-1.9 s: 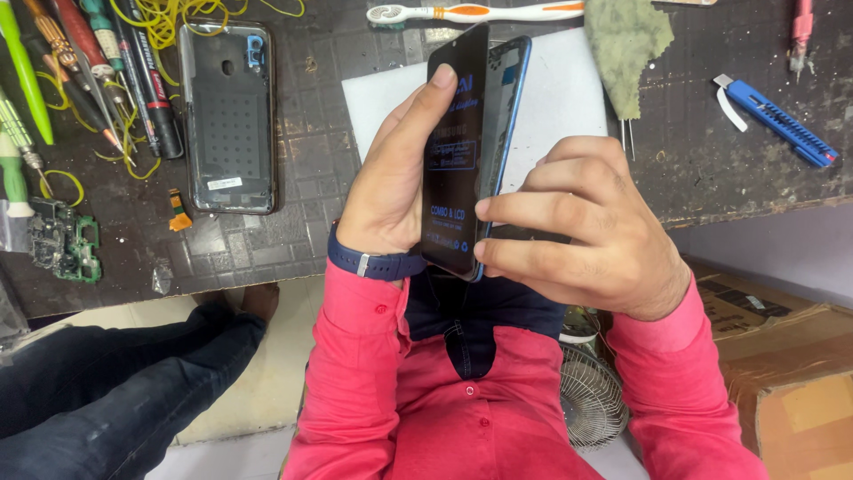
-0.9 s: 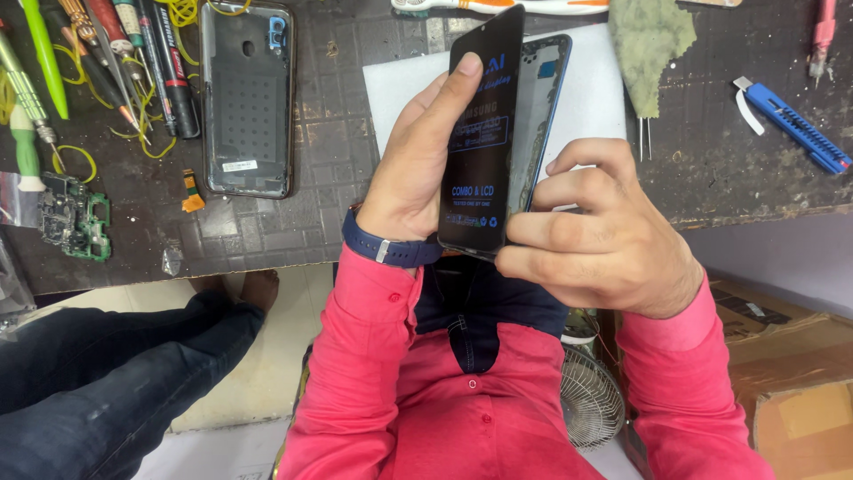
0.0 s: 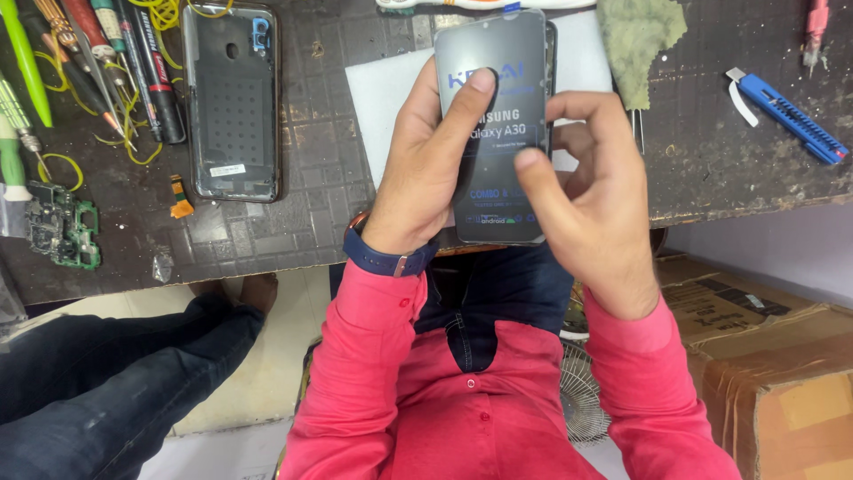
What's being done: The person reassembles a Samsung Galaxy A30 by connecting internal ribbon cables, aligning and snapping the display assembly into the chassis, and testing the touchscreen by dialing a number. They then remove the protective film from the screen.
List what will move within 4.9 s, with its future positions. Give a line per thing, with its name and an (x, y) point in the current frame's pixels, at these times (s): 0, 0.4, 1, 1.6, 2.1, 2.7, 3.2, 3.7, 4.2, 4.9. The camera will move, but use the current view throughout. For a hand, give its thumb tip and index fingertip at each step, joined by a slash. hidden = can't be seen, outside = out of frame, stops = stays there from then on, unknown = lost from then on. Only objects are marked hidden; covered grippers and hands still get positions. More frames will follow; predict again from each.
blue Samsung phone with black display: (496, 129) (512, 128) (505, 149) (488, 156) (472, 158) (476, 155) (480, 152) stops
left hand: (479, 78)/(496, 54) (516, 95)/(512, 75) (429, 88)/(470, 28) (393, 64)/(481, 60) (359, 51)/(462, 43) (365, 52)/(462, 45) (366, 50)/(459, 46) (372, 50)/(459, 49) (378, 44)/(464, 51) (382, 40)/(466, 47)
right hand: (527, 155)/(545, 115) (551, 121)/(553, 112) (546, 130)/(538, 119) (580, 125)/(537, 108) (510, 244)/(509, 266) (514, 244)/(504, 256) (512, 242)/(512, 251) (503, 241)/(510, 252) (518, 243)/(530, 242) (528, 241)/(536, 240)

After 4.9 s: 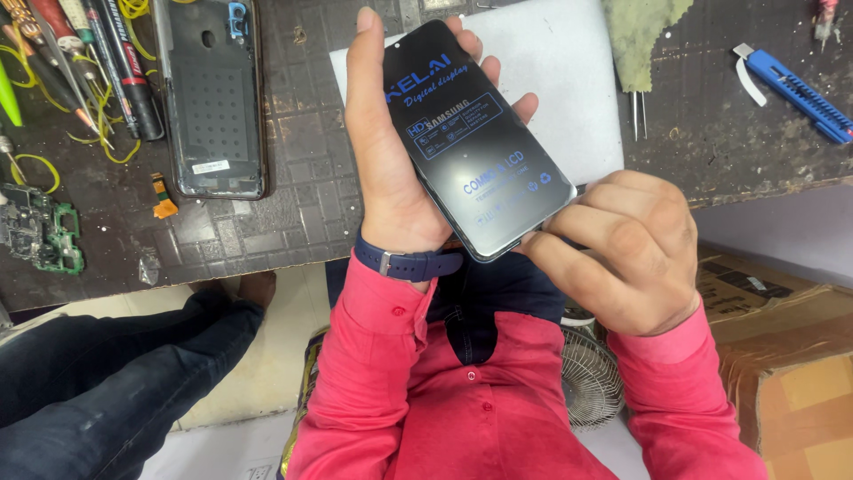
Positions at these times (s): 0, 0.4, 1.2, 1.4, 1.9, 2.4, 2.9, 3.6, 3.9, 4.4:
blue Samsung phone with black display: (473, 141) (471, 141) (472, 136) (469, 139) (471, 132) (473, 138) (464, 136) (421, 166) (449, 155) (422, 126)
left hand: (359, 22)/(452, 28) (354, 22)/(451, 26) (352, 26)/(442, 30) (350, 24)/(441, 28) (357, 20)/(433, 32) (364, 20)/(441, 32) (353, 18)/(437, 33) (314, 51)/(448, 34) (319, 38)/(433, 36) (331, 19)/(383, 28)
right hand: (523, 235)/(531, 236) (533, 216)/(547, 222) (516, 238)/(508, 239) (501, 249)/(495, 248) (500, 222)/(502, 240) (534, 202)/(550, 213) (527, 206)/(546, 214) (500, 238)/(536, 217) (570, 251)/(555, 169) (483, 214)/(520, 201)

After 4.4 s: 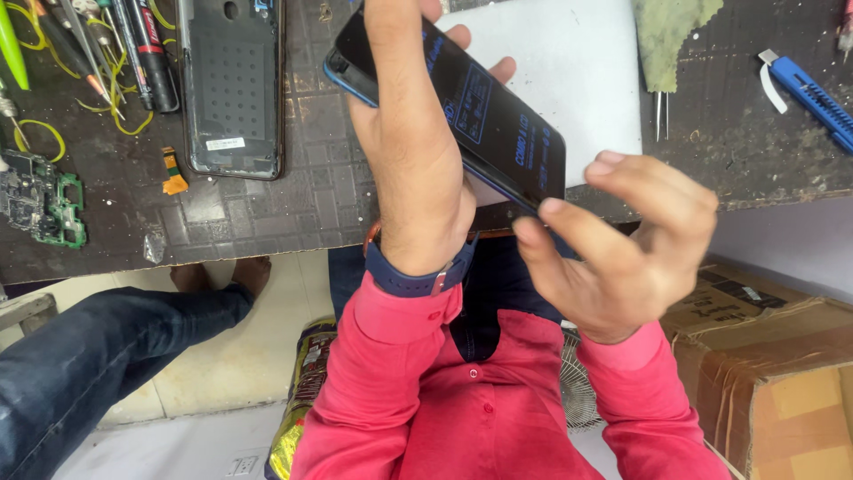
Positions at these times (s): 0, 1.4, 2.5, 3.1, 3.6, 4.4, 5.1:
blue Samsung phone with black display: (460, 113) (485, 124) (514, 79) (526, 85) (522, 83) (516, 77) (514, 80)
left hand: outside/(427, 9) (375, 59)/outside outside outside outside outside outside
right hand: (512, 210)/(554, 197) (482, 212)/(546, 113) (609, 101)/(605, 108) (623, 98)/(616, 108) (608, 108)/(607, 107) (501, 196)/(586, 96) (515, 188)/(584, 93)

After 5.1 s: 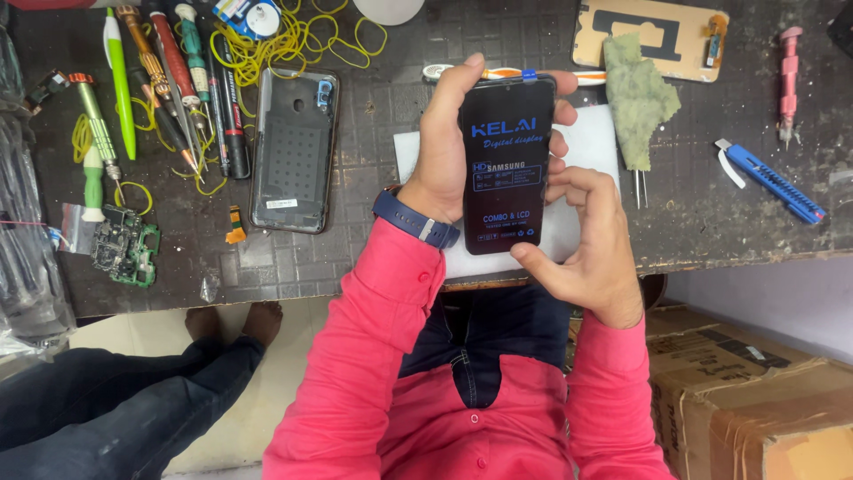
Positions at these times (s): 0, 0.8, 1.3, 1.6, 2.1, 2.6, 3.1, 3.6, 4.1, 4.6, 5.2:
blue Samsung phone with black display: (507, 164) (515, 163) (510, 169) (508, 166) (507, 166) (518, 150) (667, 158) (608, 179) (608, 195) stops
left hand: (471, 52)/(571, 81) (470, 56)/(578, 92) (463, 66)/(575, 96) (466, 70)/(572, 94) (472, 68)/(567, 94) (442, 62)/(552, 68) (552, 148)/(556, 121) (574, 194)/(578, 156) (579, 222)/(574, 176) (562, 242)/(569, 182) (580, 221)/(580, 170)
right hand: (512, 246)/(561, 173) (526, 227)/(566, 174) (510, 253)/(545, 197) (508, 253)/(540, 192) (505, 257)/(539, 189) (534, 244)/(561, 181) (762, 189)/(765, 156) (611, 188)/(652, 170) (646, 207)/(642, 182) (645, 217)/(636, 192) (619, 205)/(626, 172)

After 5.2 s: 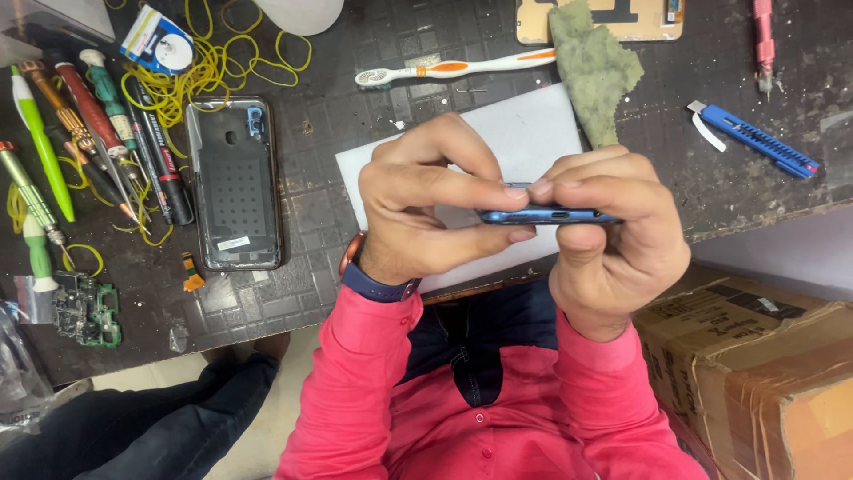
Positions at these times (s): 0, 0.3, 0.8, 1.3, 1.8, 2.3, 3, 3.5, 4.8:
blue Samsung phone with black display: (549, 213) (550, 216) (498, 211) (512, 227) (512, 228) (518, 231) (628, 212) (528, 193) (506, 242)
left hand: (533, 239)/(518, 192) (523, 247)/(510, 198) (499, 243)/(484, 179) (413, 251)/(394, 202) (411, 262)/(387, 211) (413, 251)/(381, 206) (498, 258)/(480, 218) (446, 209)/(387, 157) (487, 259)/(512, 222)
right hand: (564, 231)/(574, 183) (532, 212)/(561, 182) (514, 211)/(530, 188) (547, 227)/(604, 213) (551, 227)/(602, 222) (569, 243)/(628, 217) (651, 202)/(749, 149) (581, 194)/(647, 126) (496, 204)/(505, 190)

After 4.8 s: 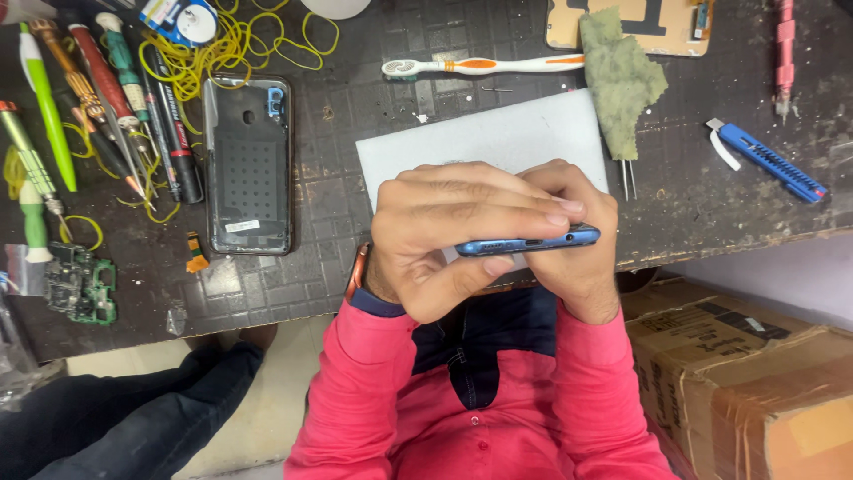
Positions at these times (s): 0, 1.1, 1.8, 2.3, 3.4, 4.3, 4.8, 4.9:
blue Samsung phone with black display: (528, 243) (528, 251) (525, 250) (469, 235) (556, 199) (497, 111) (489, 116) (491, 116)
left hand: (518, 258)/(549, 222) (549, 270)/(561, 230) (553, 277)/(557, 234) (508, 273)/(511, 219) (531, 215)/(531, 187) (492, 151)/(463, 133) (488, 149)/(468, 126) (490, 149)/(469, 126)
right hand: (514, 204)/(524, 191) (498, 219)/(523, 196) (497, 217)/(522, 195) (511, 228)/(527, 204) (662, 176)/(654, 146) (629, 169)/(628, 152) (612, 176)/(609, 168) (611, 174)/(607, 166)

